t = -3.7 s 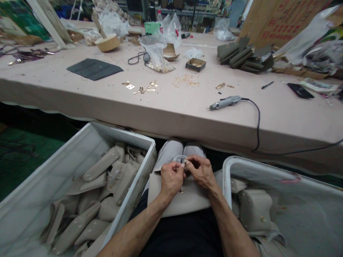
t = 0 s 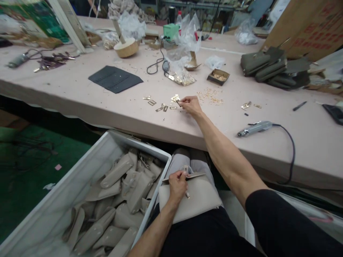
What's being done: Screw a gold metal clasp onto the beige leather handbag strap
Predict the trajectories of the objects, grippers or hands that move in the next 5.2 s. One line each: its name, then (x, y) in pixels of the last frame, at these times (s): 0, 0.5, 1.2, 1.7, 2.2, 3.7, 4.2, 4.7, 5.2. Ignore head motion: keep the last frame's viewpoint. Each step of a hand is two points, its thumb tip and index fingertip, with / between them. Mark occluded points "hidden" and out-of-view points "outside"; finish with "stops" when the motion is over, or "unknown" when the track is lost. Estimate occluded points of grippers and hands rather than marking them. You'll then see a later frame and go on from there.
beige leather handbag: (190, 196) (194, 198) (197, 199) (196, 201) (196, 202) (195, 203) (194, 205) (202, 195) (202, 188)
gold metal clasp: (185, 171) (193, 171) (196, 171) (195, 172) (196, 173) (195, 173) (195, 176) (195, 171) (194, 170)
gold clasp backing plate: hidden (197, 168) (196, 168) (195, 169) (196, 170) (195, 171) (195, 175) (195, 170) (194, 169)
left hand: (186, 171)/(189, 176) (193, 169)/(195, 172) (197, 170)/(198, 169) (197, 171)/(198, 170) (198, 173)/(200, 173) (196, 174)/(197, 170) (197, 175)/(199, 173) (197, 172)/(196, 174) (196, 172)/(195, 175)

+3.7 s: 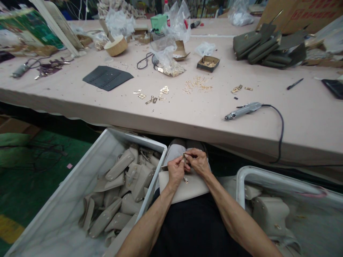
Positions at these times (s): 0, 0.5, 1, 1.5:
beige leather handbag: (184, 184) (184, 186) (190, 177) (190, 170)
right hand: (187, 155)/(185, 154) (185, 154)/(187, 155) (199, 136)/(199, 137) (235, 106)/(249, 106)

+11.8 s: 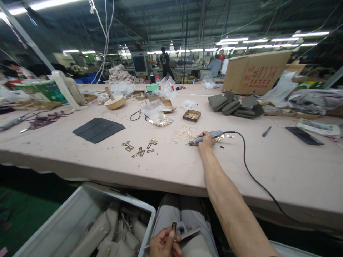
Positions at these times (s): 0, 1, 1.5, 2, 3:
beige leather handbag: (188, 246) outside outside outside outside
gold metal clasp: (174, 228) (178, 249) (179, 254) (179, 252) (177, 248)
gold clasp backing plate: (174, 226) (177, 246) (178, 251) (178, 249) (177, 245)
grey electric screwdriver: (207, 138) (220, 234) (212, 250) (201, 254) (215, 252)
left hand: (176, 230)/(178, 233) (179, 249)/(184, 256) (182, 256)/outside (182, 255)/outside (178, 251)/(183, 252)
right hand: (204, 132)/(209, 134) (204, 224)/(210, 219) (193, 238)/(198, 238) (182, 246)/(188, 242) (199, 247)/(202, 240)

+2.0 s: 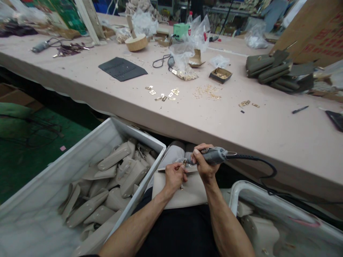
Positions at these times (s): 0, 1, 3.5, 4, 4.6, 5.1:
beige leather handbag: (182, 188) (183, 187) hidden hidden (183, 171) (184, 186)
gold metal clasp: (184, 163) (183, 162) hidden hidden (181, 155) (183, 160)
gold clasp backing plate: (184, 162) (183, 161) hidden hidden (181, 154) (183, 158)
grey electric screwdriver: (208, 156) (222, 153) (227, 96) (227, 96) (234, 96) (223, 151)
right hand: (195, 151)/(200, 151) (211, 150)/(213, 148) (233, 85)/(230, 92) (232, 85)/(230, 92) (239, 84)/(238, 90) (214, 143)/(216, 145)

